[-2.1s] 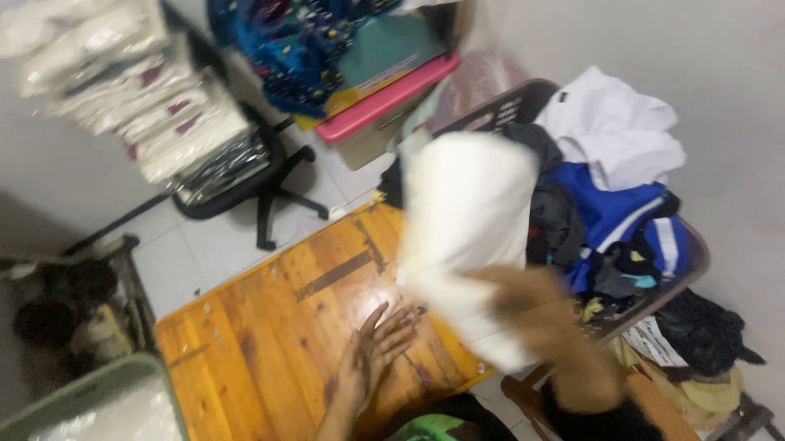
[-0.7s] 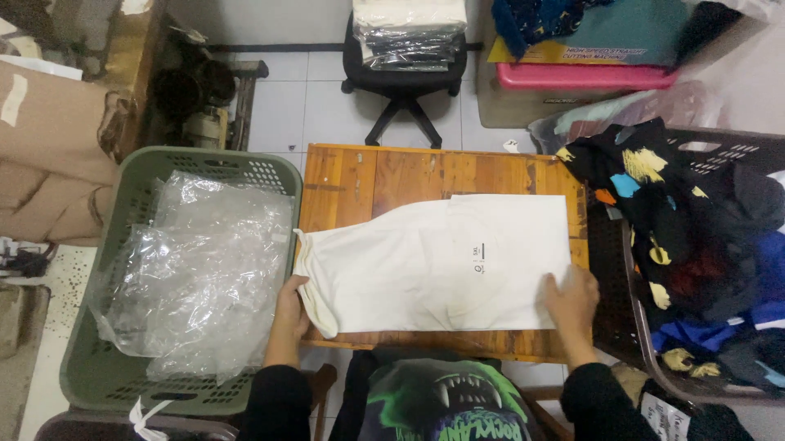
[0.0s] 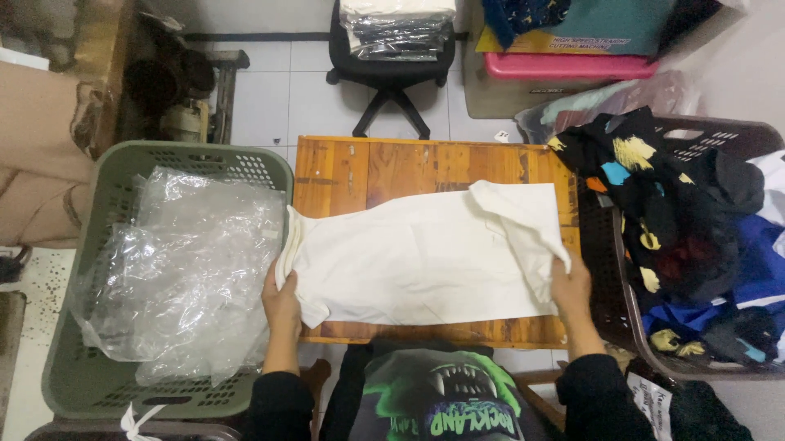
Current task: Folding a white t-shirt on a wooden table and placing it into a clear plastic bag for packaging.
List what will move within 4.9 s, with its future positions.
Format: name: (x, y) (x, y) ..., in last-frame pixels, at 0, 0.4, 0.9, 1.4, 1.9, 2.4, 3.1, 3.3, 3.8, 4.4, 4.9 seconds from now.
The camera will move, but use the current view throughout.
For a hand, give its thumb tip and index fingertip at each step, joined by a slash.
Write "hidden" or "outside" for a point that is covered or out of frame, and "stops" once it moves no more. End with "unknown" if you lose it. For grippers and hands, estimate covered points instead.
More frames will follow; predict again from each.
white t-shirt: (423, 260) (428, 261) (405, 262) (392, 266) (461, 260) (427, 256) (423, 257) (422, 254) (417, 237) (431, 237) (433, 205)
left hand: (296, 270)/(279, 257) (325, 289)/(295, 261) (437, 287)/(416, 238) (438, 257)/(426, 242) (388, 243)/(386, 239) (292, 266)/(289, 263) (258, 286)/(260, 268) (225, 292)/(228, 265) (237, 158)/(242, 138) (353, 303)/(330, 274) (304, 250)/(299, 253)
right hand: (559, 260)/(559, 246) (564, 256)/(567, 246) (442, 310)/(421, 289) (466, 309)/(495, 273) (554, 185)/(558, 167) (487, 282)/(483, 260) (604, 275)/(600, 268) (633, 270)/(631, 270) (595, 196)/(608, 177) (495, 310)/(515, 273) (540, 276)/(535, 266)

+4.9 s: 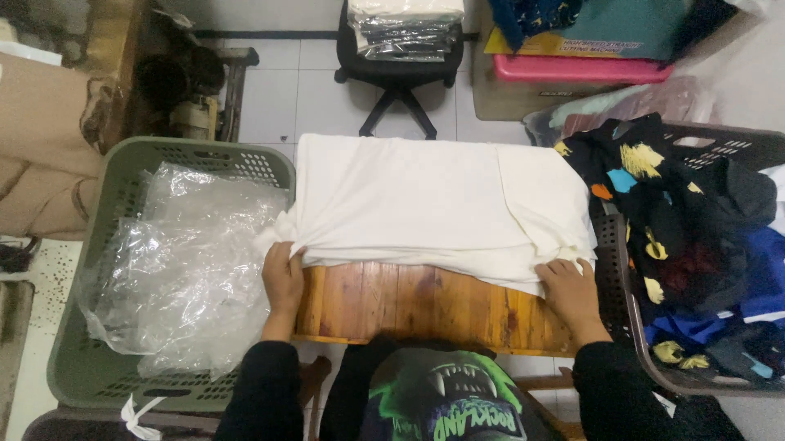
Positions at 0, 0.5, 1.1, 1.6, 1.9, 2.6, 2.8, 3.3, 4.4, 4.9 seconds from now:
white t-shirt: (435, 208) (420, 245) (415, 254) (423, 247) (424, 248) (425, 230) (426, 232) (426, 233) (452, 245) (458, 249)
left hand: (305, 250)/(300, 253) (314, 348)/(276, 332) (292, 337)/(259, 328) (271, 328)/(238, 329) (279, 344)/(273, 342) (271, 322)/(247, 295) (319, 330)/(282, 309) (262, 259)/(256, 253) (250, 311)/(242, 323) (233, 330)/(238, 320)
right hand: (542, 283)/(538, 272) (566, 390)/(550, 357) (508, 268)/(516, 268) (548, 238)/(568, 209) (506, 331)/(530, 300) (580, 318)/(588, 333) (586, 337)/(577, 342) (625, 285)/(614, 287) (649, 328)/(671, 351) (672, 358)/(666, 363)

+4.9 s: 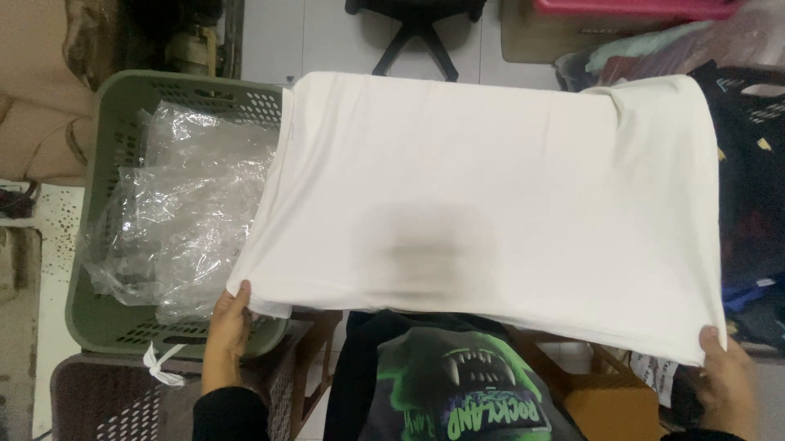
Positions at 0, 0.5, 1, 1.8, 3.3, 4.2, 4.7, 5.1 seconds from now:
white t-shirt: (488, 206) (474, 211) (480, 215) (477, 212) (484, 178) (476, 174) (464, 172) (465, 173)
brown laundry basket of clothes: (753, 208) (753, 208) (753, 208) (753, 208) (753, 208) (753, 208) outside outside
left hand: (248, 284)/(252, 273) (224, 304)/(236, 323) (259, 335)/(252, 354) (225, 346)/(228, 357) (222, 178)/(241, 167) (273, 222)/(264, 219) (284, 217)/(270, 222) (290, 219)/(291, 227)
right hand: (706, 326)/(696, 330) (685, 344)/(692, 365) (681, 373)/(676, 380) (726, 415)/(741, 389) (713, 224)/(682, 217) (648, 262)/(649, 256) (651, 290)/(689, 294) (679, 284)/(691, 294)

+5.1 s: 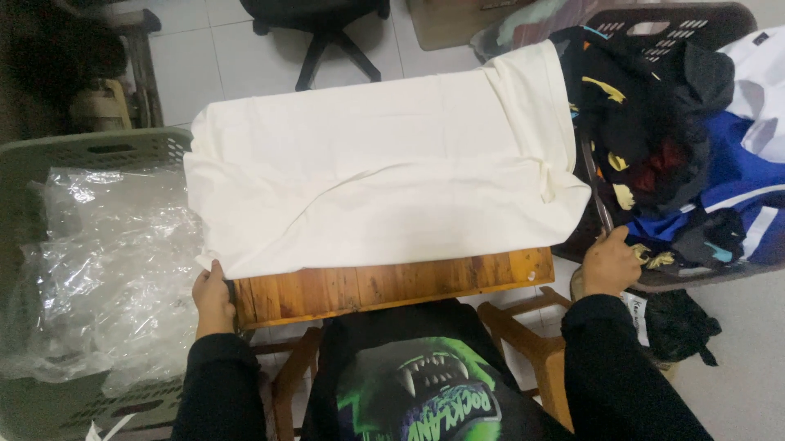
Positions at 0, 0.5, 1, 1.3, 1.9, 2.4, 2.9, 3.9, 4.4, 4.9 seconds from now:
white t-shirt: (386, 172) (381, 169) (369, 177) (368, 184) (381, 195) (367, 207) (372, 199) (375, 192) (375, 192) (384, 201)
brown laundry basket of clothes: (681, 153) (680, 136) (601, 149) stops
left hand: (214, 259)/(220, 266) (217, 266)/(207, 265) (158, 262)/(156, 253) (123, 286)/(114, 281) (148, 331)/(142, 328) (149, 335)/(135, 322) (281, 252)/(289, 237) (269, 207)/(258, 208) (289, 295)/(267, 273) (207, 311)/(208, 322)
right hand: (606, 231)/(617, 239) (622, 219)/(634, 226) (558, 221)/(556, 237) (590, 212)/(592, 214) (588, 290)/(595, 262) (556, 259)/(575, 241) (532, 209)/(529, 187) (537, 171)/(549, 173) (503, 237)/(524, 216) (544, 275)/(531, 259)

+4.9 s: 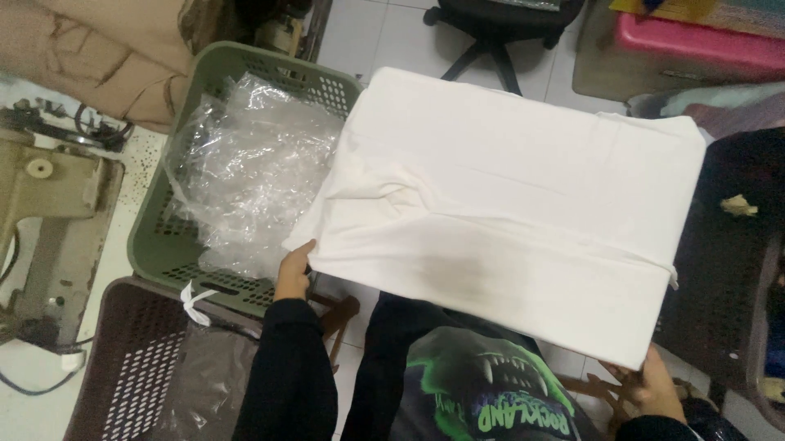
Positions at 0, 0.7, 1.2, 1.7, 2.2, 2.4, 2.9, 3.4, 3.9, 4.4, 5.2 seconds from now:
white t-shirt: (503, 214) (498, 215) (491, 208) (487, 203) (475, 191) (469, 193) (474, 196) (488, 201) (484, 196) (489, 193) (495, 202)
left hand: (311, 238)/(303, 248) (297, 250)/(290, 244) (352, 218)/(365, 191) (380, 161)/(379, 159) (373, 158)/(383, 128) (375, 162)/(379, 135) (336, 230)/(337, 227) (365, 185)/(362, 182) (384, 228)/(382, 198) (412, 230)/(410, 198) (387, 224)/(385, 194)
right hand: (633, 358)/(622, 336) (670, 388)/(674, 391) (575, 273)/(586, 258) (417, 193)/(424, 172) (438, 179)/(462, 149) (447, 189)/(450, 176) (409, 260)/(420, 249) (450, 225)/(454, 220) (404, 235)/(416, 209) (438, 237)/(446, 208) (593, 306)/(613, 291)

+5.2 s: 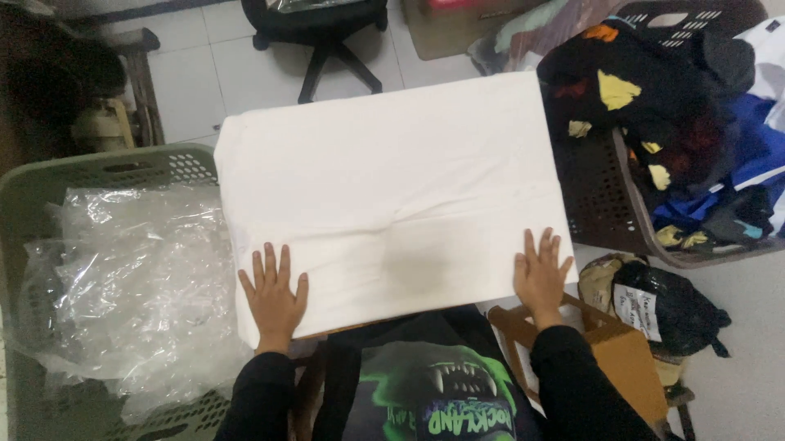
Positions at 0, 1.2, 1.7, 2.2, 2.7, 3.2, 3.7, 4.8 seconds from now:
white t-shirt: (392, 206) (421, 206) (419, 201) (417, 180) (423, 190) (407, 175) (410, 189) (420, 244)
left hand: (304, 278)/(287, 250) (400, 285)/(387, 258) (403, 292)/(382, 265) (286, 87)/(276, 83) (284, 100)/(271, 108) (246, 79)/(230, 69) (224, 102)/(191, 61) (252, 288)/(229, 272)
right hand: (518, 253)/(526, 231) (595, 269)/(600, 267) (546, 187)/(549, 168) (522, 72)/(509, 57) (514, 66)/(507, 75) (530, 74)/(528, 64) (591, 80)/(596, 76) (609, 208)/(588, 188)

